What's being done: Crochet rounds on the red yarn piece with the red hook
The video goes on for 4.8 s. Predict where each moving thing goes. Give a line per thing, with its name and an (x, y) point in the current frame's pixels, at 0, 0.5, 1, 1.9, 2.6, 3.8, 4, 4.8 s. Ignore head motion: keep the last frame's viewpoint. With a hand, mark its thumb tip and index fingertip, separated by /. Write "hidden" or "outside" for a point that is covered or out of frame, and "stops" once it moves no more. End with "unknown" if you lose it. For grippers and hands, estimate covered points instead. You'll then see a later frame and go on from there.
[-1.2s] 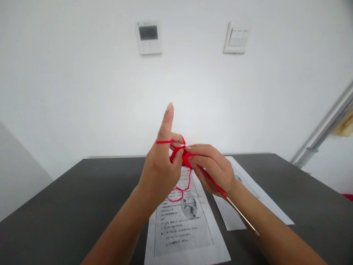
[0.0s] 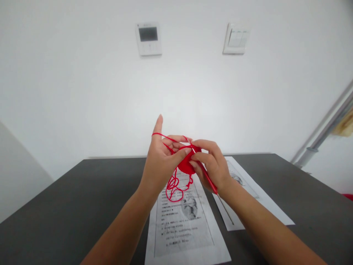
red-handled crochet hook: (210, 181) (209, 175) (222, 172) (233, 163) (235, 148) (234, 146) (229, 147) (234, 152)
round red crochet piece with yellow stitch marker: (187, 160) (184, 156) (181, 156) (183, 161) (188, 173) (187, 176) (187, 180) (182, 175)
left hand: (193, 148)/(157, 118) (186, 147)/(158, 111) (182, 147)/(160, 110) (190, 149)/(163, 112) (193, 159)/(179, 124) (195, 162)/(185, 128) (196, 164)/(192, 131) (189, 161)/(188, 126)
right hand: (190, 161)/(187, 157) (190, 159)/(187, 157) (196, 158)/(191, 159) (199, 155)/(196, 159) (211, 150)/(206, 154) (212, 149)/(209, 156) (212, 147)/(210, 157) (212, 153)/(207, 157)

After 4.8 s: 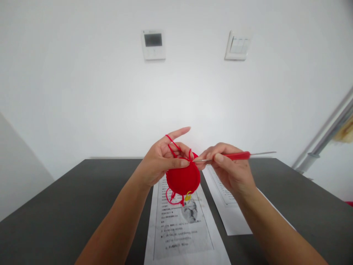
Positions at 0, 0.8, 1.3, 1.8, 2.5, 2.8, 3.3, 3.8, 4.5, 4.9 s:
red-handled crochet hook: (234, 156) (237, 180) (238, 175) (230, 179) (222, 181) (212, 179) (211, 179) (223, 176) (230, 170) (221, 183)
round red crochet piece with yellow stitch marker: (183, 177) (187, 167) (187, 164) (189, 171) (186, 169) (190, 161) (189, 159) (182, 167) (171, 166) (174, 166)
left hand: (191, 164)/(190, 129) (195, 161)/(189, 134) (194, 152)/(175, 121) (197, 157)/(170, 117) (192, 153)/(169, 113) (190, 149)/(159, 116) (193, 149)/(174, 130) (195, 155)/(171, 122) (185, 156)/(174, 124) (187, 155)/(166, 118)
right hand: (213, 156)/(208, 160) (202, 169)/(195, 169) (203, 163)/(198, 163) (197, 164)/(194, 163) (197, 167)/(192, 163) (193, 164)/(191, 158) (193, 162)/(192, 157) (196, 165)/(192, 162) (201, 163)/(194, 163) (194, 172)/(189, 168)

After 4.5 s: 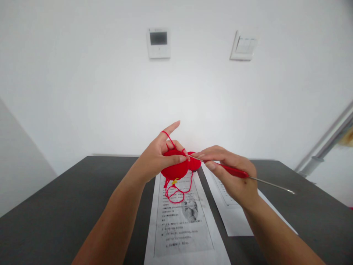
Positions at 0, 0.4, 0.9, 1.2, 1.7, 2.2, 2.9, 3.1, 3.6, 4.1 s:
red-handled crochet hook: (234, 171) (225, 184) (224, 188) (231, 176) (239, 182) (239, 184) (223, 162) (221, 167) (232, 199) (239, 205)
round red crochet piece with yellow stitch marker: (174, 165) (177, 165) (173, 166) (169, 168) (170, 168) (166, 177) (164, 181) (159, 181) (158, 178) (157, 181)
left hand: (188, 156)/(177, 123) (191, 155)/(170, 117) (187, 157)/(169, 117) (183, 159)/(170, 119) (184, 164)/(177, 126) (180, 175)/(189, 141) (178, 181)/(193, 146) (173, 179)/(192, 147) (171, 177)/(188, 144) (170, 181)/(190, 153)
right hand: (205, 163)/(198, 163) (198, 172)/(193, 167) (197, 173)/(191, 170) (201, 167)/(195, 166) (205, 176)/(197, 174) (207, 185)/(200, 186) (202, 162)/(199, 168) (204, 168)/(200, 170) (200, 191)/(188, 191) (208, 200)/(190, 200)

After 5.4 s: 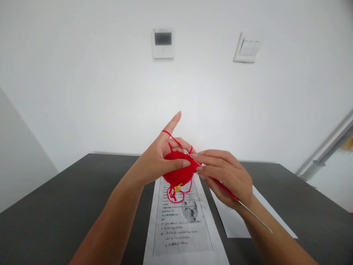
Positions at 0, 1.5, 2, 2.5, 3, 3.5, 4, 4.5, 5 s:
red-handled crochet hook: (227, 191) (241, 168) (241, 168) (241, 167) (250, 171) (249, 178) (239, 181) (225, 189) (228, 192)
round red crochet piece with yellow stitch marker: (178, 169) (187, 168) (189, 170) (186, 170) (186, 169) (189, 168) (192, 167) (185, 160) (187, 158)
left hand: (193, 162)/(177, 115) (192, 157)/(191, 132) (195, 159)/(185, 125) (193, 157)/(178, 123) (194, 158)/(176, 122) (194, 157)/(174, 118) (196, 157)/(198, 129) (189, 151)/(186, 128) (190, 152)/(179, 122)
right hand: (202, 174)/(195, 175) (213, 161)/(212, 158) (216, 161)/(215, 160) (217, 163)/(214, 161) (219, 165)/(214, 169) (213, 166)/(207, 169) (207, 166)/(201, 166) (201, 169)/(193, 164) (202, 169)/(196, 163)

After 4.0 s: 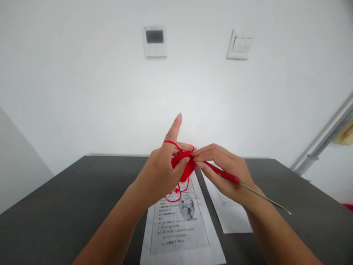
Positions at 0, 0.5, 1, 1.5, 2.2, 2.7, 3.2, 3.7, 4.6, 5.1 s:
red-handled crochet hook: (229, 177) (216, 185) (219, 189) (213, 186) (210, 191) (212, 189) (218, 183) (224, 184) (243, 174) (245, 175)
round red crochet piece with yellow stitch marker: (184, 165) (178, 158) (179, 156) (180, 155) (178, 157) (179, 161) (180, 158) (180, 160) (181, 163) (183, 162)
left hand: (188, 155)/(190, 127) (181, 149)/(178, 126) (182, 150)/(171, 120) (181, 149)/(181, 124) (180, 151)/(182, 139) (179, 150)/(178, 123) (178, 148)/(177, 120) (181, 151)/(174, 120) (187, 154)/(183, 129) (190, 154)/(189, 155)
right hand: (199, 163)/(192, 164) (193, 167)/(185, 162) (194, 167)/(187, 161) (193, 164)/(186, 161) (193, 167)/(183, 168) (195, 165)/(184, 166) (193, 167)/(187, 164) (197, 168)/(188, 168) (206, 167)/(200, 165) (208, 167)/(200, 166)

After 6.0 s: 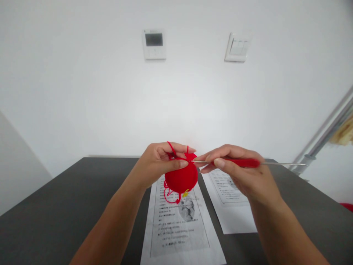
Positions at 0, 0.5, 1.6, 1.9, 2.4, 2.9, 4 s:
red-handled crochet hook: (245, 163) (237, 157) (237, 171) (235, 186) (229, 186) (231, 184) (223, 194)
round red crochet piece with yellow stitch marker: (181, 176) (181, 185) (177, 180) (179, 178) (183, 173) (179, 168) (177, 172)
right hand: (212, 159)/(206, 161) (220, 156)/(214, 162) (213, 169)/(210, 167) (201, 177)/(194, 175) (197, 173)/(189, 171) (199, 171)/(191, 169) (194, 175)/(184, 172)

